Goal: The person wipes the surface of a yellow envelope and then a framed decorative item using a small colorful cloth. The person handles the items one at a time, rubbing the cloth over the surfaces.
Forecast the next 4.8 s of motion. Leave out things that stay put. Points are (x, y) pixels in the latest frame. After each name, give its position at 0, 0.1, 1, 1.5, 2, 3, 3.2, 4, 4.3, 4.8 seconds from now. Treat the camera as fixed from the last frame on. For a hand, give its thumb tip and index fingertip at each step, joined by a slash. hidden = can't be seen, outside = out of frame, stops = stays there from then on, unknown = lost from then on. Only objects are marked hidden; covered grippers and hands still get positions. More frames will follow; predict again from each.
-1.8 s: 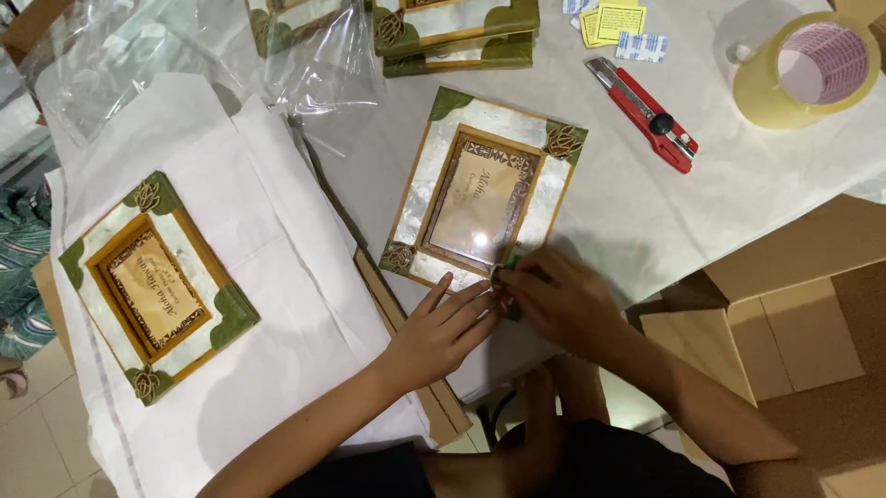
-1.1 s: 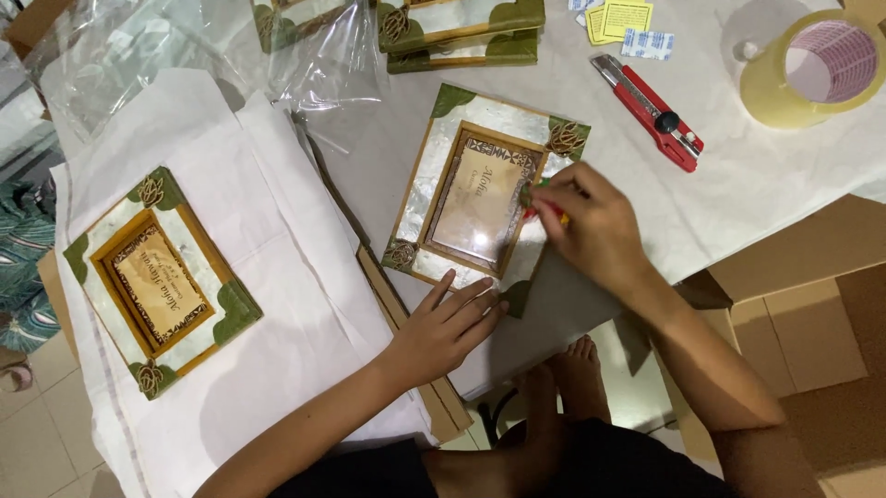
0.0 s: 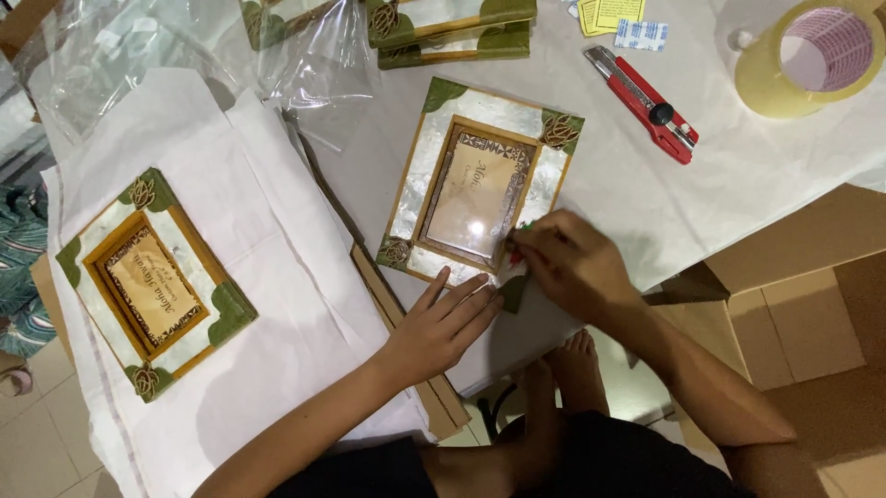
small red and green cloth: (516, 246) (526, 222) (515, 261) (516, 239) (549, 158) (524, 216) (545, 173) (502, 281) (513, 246) (544, 173)
right hand: (514, 246)/(512, 241) (526, 226)/(522, 221) (520, 260)/(514, 256) (519, 236)/(517, 237) (551, 152)/(547, 149) (528, 213)/(522, 207) (548, 171)/(545, 166) (508, 275)/(499, 273) (518, 244)/(512, 241) (549, 170)/(547, 165)

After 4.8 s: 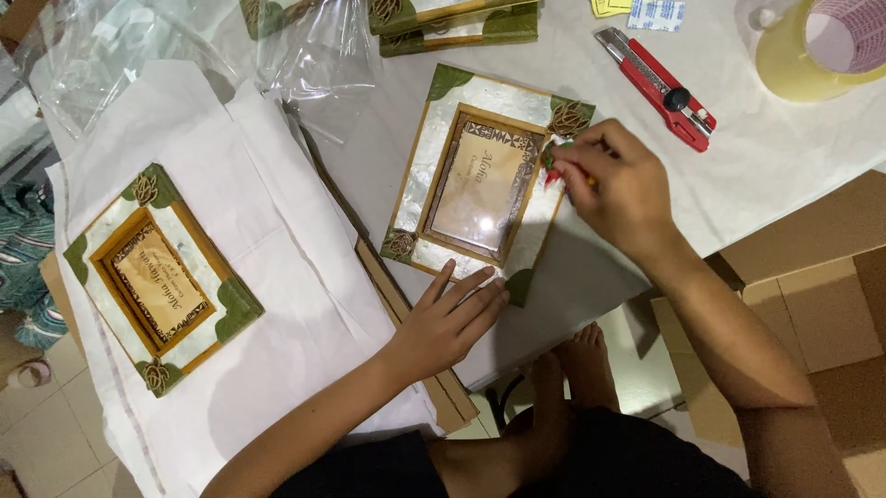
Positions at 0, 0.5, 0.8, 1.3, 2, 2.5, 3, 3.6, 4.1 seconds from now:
white picture frame with green corners: (486, 184) (486, 183) (487, 183) (485, 183) (490, 178) (467, 201) stops
small red and green cloth: (552, 165) (549, 200) (508, 276) (536, 204) (570, 186) (517, 262) (556, 217) (567, 168) (533, 117)
left hand: (494, 312)/(508, 296) (495, 310)/(507, 295) (495, 310)/(507, 297) (495, 311)/(509, 297) (489, 301)/(495, 275) (485, 302)/(510, 278) (477, 293)/(506, 275) (482, 297)/(504, 277) (482, 294)/(498, 277)
right hand: (558, 162)/(556, 157) (545, 201)/(542, 192) (515, 275)/(509, 272) (539, 207)/(531, 202) (575, 183)/(575, 179) (523, 257)/(529, 260) (562, 220)/(558, 214) (570, 165)/(565, 159) (541, 111)/(531, 103)

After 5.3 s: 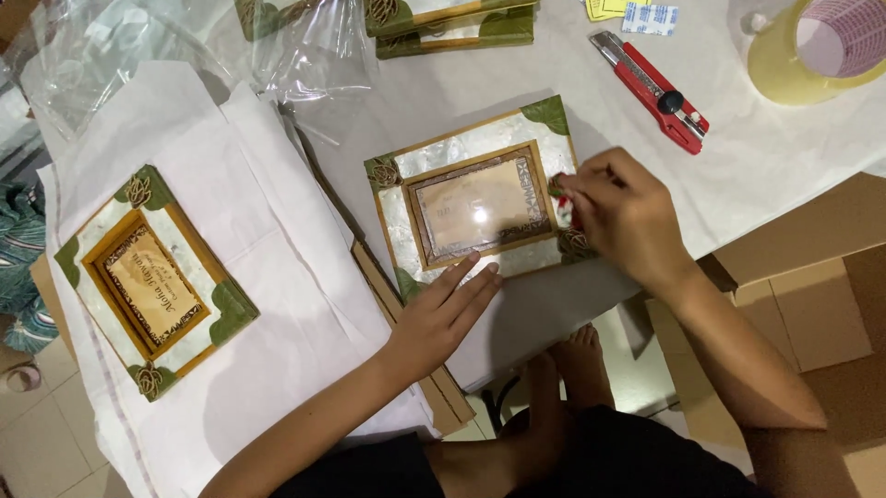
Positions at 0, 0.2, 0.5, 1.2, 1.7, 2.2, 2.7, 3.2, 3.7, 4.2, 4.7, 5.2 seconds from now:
small red and green cloth: (562, 194) (557, 160) (546, 123) (558, 234) (571, 243) (572, 170) (566, 200) (587, 253) (563, 117) (570, 194) (578, 246) (624, 177)
right hand: (566, 188)/(562, 187) (561, 151)/(556, 152) (558, 108)/(538, 104) (560, 246)/(551, 235) (582, 251)/(568, 243) (579, 171)/(572, 168) (572, 199)/(565, 199) (601, 271)/(581, 259) (583, 119)/(558, 107) (597, 210)/(565, 209) (616, 257)/(586, 266) (640, 187)/(628, 181)

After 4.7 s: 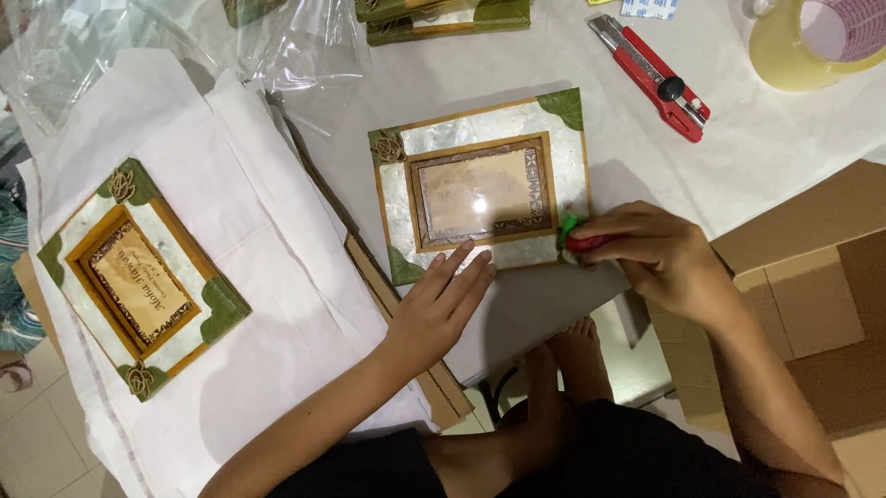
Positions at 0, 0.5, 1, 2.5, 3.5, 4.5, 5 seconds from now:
white picture frame with green corners: (482, 191) (481, 190) (480, 191) (482, 189) (471, 179) stops
small red and green cloth: (574, 238) (620, 167) (554, 100) (592, 242) (538, 79) (551, 182) (570, 218)
right hand: (612, 249)/(583, 258) (636, 178)/(625, 171) (565, 111)/(553, 99) (615, 263)/(595, 263) (561, 84)/(536, 80) (572, 195)/(544, 197) (590, 226)/(573, 238)

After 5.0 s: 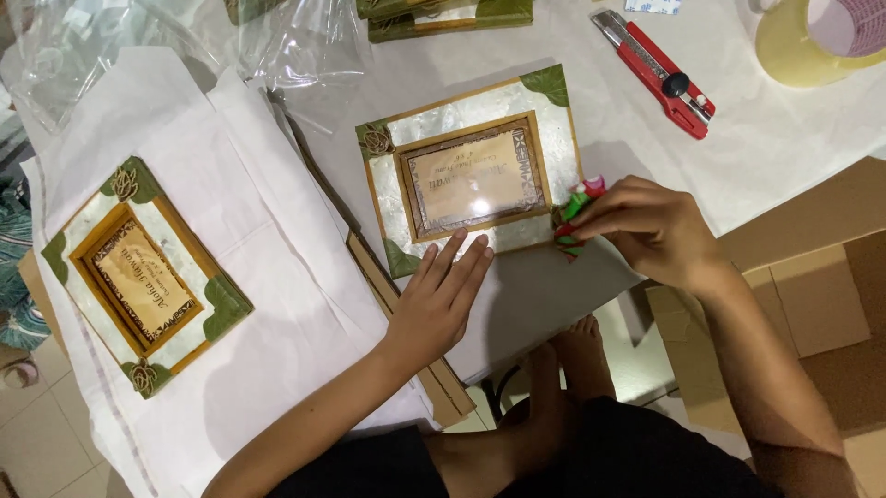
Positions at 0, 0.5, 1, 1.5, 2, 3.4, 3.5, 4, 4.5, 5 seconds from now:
small red and green cloth: (574, 216) (605, 197) (530, 73) (533, 106) (544, 151) (581, 227) (591, 225) (611, 131) (531, 69) (527, 118)
right hand: (594, 224)/(577, 236) (625, 213)/(597, 221) (555, 74)/(529, 69) (553, 112)/(528, 113) (566, 160)/(544, 159) (605, 242)/(580, 241) (608, 248)/(589, 243) (624, 142)/(615, 130) (548, 82)/(532, 67) (543, 128)/(523, 126)

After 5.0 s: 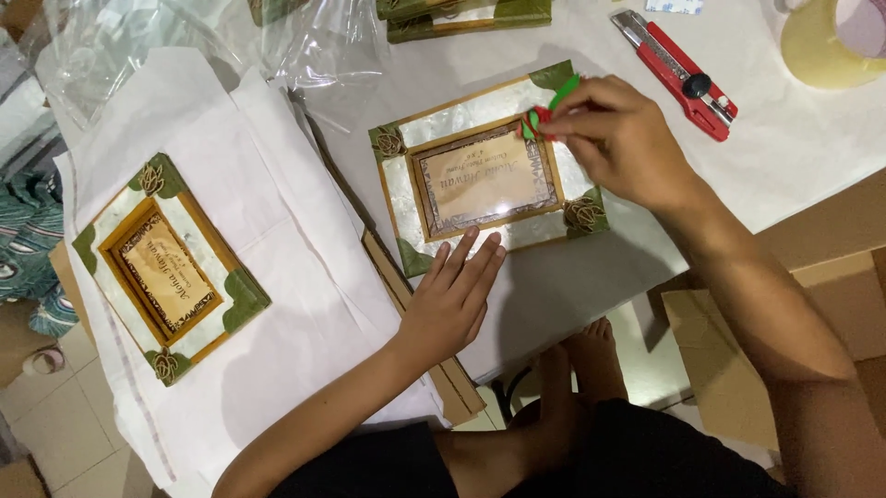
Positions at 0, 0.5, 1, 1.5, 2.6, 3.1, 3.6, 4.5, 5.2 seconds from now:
small red and green cloth: (543, 119) (572, 182) (574, 202) (598, 220) (561, 70) (539, 93) (560, 124) (566, 191) (596, 214)
right hand: (558, 129)/(538, 127) (580, 194)/(569, 190) (591, 216)/(572, 221) (615, 242)/(596, 241) (577, 74)/(568, 58) (572, 93)/(538, 93) (583, 135)/(556, 124) (580, 206)/(563, 203) (616, 233)/(591, 232)

